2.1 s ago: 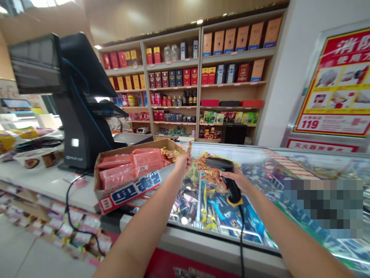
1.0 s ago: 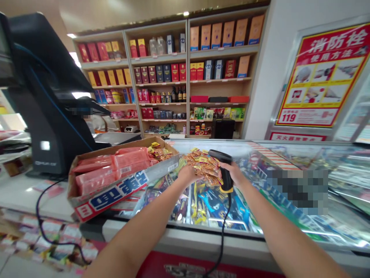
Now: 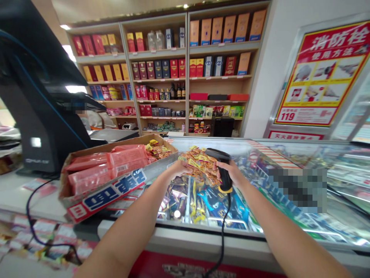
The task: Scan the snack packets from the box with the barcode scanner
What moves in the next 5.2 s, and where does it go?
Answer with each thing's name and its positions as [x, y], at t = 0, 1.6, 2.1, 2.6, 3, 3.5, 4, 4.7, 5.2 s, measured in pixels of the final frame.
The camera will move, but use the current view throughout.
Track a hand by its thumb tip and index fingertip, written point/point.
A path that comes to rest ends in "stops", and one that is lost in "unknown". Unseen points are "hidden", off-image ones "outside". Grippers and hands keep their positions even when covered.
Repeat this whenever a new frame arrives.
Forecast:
black barcode scanner: [223, 166] [212, 164] [197, 153] [240, 158] [237, 158] [225, 164] [225, 164] [222, 169] [216, 168]
yellow snack packet: [194, 167] [176, 143] [161, 146] hidden hidden hidden hidden hidden hidden
yellow snack packet: hidden hidden hidden [219, 167] [211, 166] [198, 168] [194, 155] [191, 146] [182, 140]
left hand: [194, 171]/[189, 171] [173, 145]/[175, 148] [160, 139]/[158, 137] [220, 163]/[217, 161] [210, 175]/[217, 170] [197, 170]/[197, 165] [194, 157]/[188, 155] [191, 151]/[187, 149] [182, 142]/[178, 140]
right hand: [216, 163]/[216, 166] [203, 161]/[204, 166] [190, 149]/[190, 152] [235, 152]/[234, 157] [231, 153]/[231, 157] [218, 159]/[218, 165] [218, 161]/[217, 164] [214, 166]/[216, 170] [207, 163]/[208, 166]

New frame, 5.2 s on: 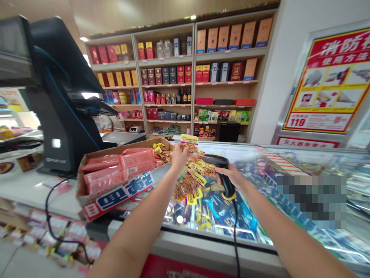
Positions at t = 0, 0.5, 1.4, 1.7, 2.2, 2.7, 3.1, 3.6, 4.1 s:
black barcode scanner: [223, 174] [201, 161] [227, 172] [224, 175] [224, 176] [223, 175] [201, 160] [217, 165] [227, 175]
yellow snack packet: [189, 145] [170, 152] [167, 154] [167, 154] [167, 154] [167, 154] [167, 154] hidden hidden
yellow snack packet: hidden hidden [196, 155] [193, 153] [193, 152] [193, 149] [164, 137] [165, 152] [165, 152]
left hand: [188, 147]/[185, 145] [167, 147]/[166, 141] [193, 159]/[188, 159] [192, 157]/[187, 158] [192, 157]/[187, 158] [188, 154]/[186, 154] [164, 138]/[162, 138] [191, 165]/[186, 165] unknown
right hand: [214, 169]/[215, 172] [193, 158]/[195, 162] [219, 168]/[219, 172] [215, 171]/[216, 173] [215, 172]/[217, 175] [213, 170]/[214, 173] [194, 156]/[194, 160] [210, 161]/[210, 164] [218, 170]/[219, 172]

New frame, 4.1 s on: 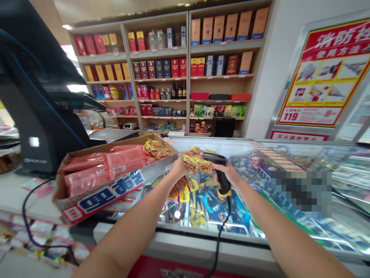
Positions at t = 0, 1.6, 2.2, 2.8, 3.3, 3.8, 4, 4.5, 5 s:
black barcode scanner: [220, 171] [219, 173] [192, 154] [219, 164] [223, 169] [223, 170] [222, 170] [220, 174] [220, 174]
yellow snack packet: hidden [187, 152] [173, 151] [159, 149] hidden hidden hidden hidden hidden
yellow snack packet: hidden hidden hidden hidden [193, 167] [191, 161] [190, 159] [190, 154] [189, 153]
right hand: [212, 165]/[212, 168] [209, 169]/[209, 171] [182, 150]/[184, 154] [212, 159]/[213, 163] [215, 164]/[215, 167] [214, 165]/[214, 169] [214, 166]/[213, 170] [210, 169]/[210, 171] [210, 169]/[210, 170]

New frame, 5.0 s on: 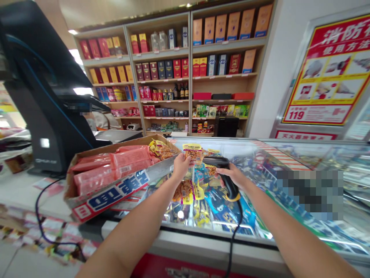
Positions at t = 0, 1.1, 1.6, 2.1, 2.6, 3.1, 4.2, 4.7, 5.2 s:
black barcode scanner: [225, 174] [209, 159] [227, 169] [224, 174] [225, 175] [224, 176] [213, 163] [223, 172] [222, 175]
yellow snack packet: [193, 153] [158, 147] [158, 147] [158, 147] [158, 147] [158, 147] hidden hidden hidden
yellow snack packet: hidden hidden [196, 165] [194, 158] [194, 158] [194, 157] [156, 147] hidden hidden
yellow snack packet: hidden [193, 179] [193, 179] [193, 179] [193, 179] [193, 179] [193, 179] [191, 162] [193, 157]
left hand: [190, 157]/[188, 158] [183, 163]/[181, 159] [200, 175]/[196, 163] [192, 156]/[187, 158] [190, 156]/[185, 158] [188, 156]/[186, 158] [192, 178]/[184, 171] [193, 168]/[191, 163] [189, 160]/[187, 157]
right hand: [215, 169]/[215, 170] [201, 156]/[201, 160] [219, 164]/[219, 167] [214, 169]/[213, 168] [214, 171]/[212, 170] [213, 172]/[214, 172] [205, 159]/[206, 162] [213, 167]/[213, 169] [211, 171]/[211, 169]

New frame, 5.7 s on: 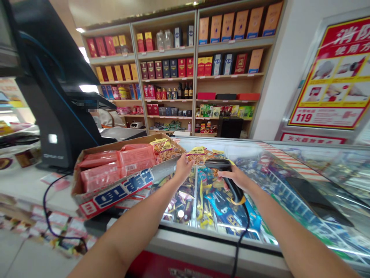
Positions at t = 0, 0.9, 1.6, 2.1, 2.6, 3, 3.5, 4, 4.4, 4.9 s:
black barcode scanner: [228, 177] [194, 145] [242, 166] [238, 168] [238, 167] [228, 174] [229, 173] [228, 173] stops
yellow snack packet: [197, 158] [165, 145] hidden hidden hidden hidden hidden hidden hidden hidden
yellow snack packet: hidden hidden [219, 165] [214, 165] [207, 161] [200, 157] [200, 159] [199, 156] [198, 153] [197, 151]
left hand: [193, 161]/[192, 156] [161, 139]/[154, 132] [223, 167]/[213, 161] [213, 167]/[208, 166] unknown
right hand: [217, 172]/[215, 170] [185, 141]/[187, 144] [233, 159]/[234, 163] [229, 162]/[230, 165] [228, 162]/[230, 167] [222, 166]/[220, 172] [224, 164]/[222, 170] [222, 165]/[219, 169] [223, 166]/[222, 169] [220, 169]/[222, 172]

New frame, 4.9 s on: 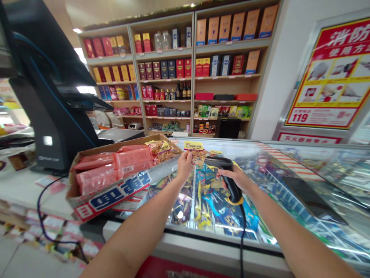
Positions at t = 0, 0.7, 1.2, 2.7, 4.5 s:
black barcode scanner: [227, 176] [225, 176] [191, 150] [240, 159] [224, 174]
yellow snack packet: [194, 152] [193, 152] [160, 144] hidden hidden
left hand: [191, 153]/[191, 158] [191, 154]/[191, 155] [156, 135]/[149, 134] [217, 179]/[216, 166] unknown
right hand: [218, 170]/[219, 173] [215, 170]/[215, 173] [182, 147]/[183, 151] [235, 153]/[232, 157] [220, 167]/[217, 172]

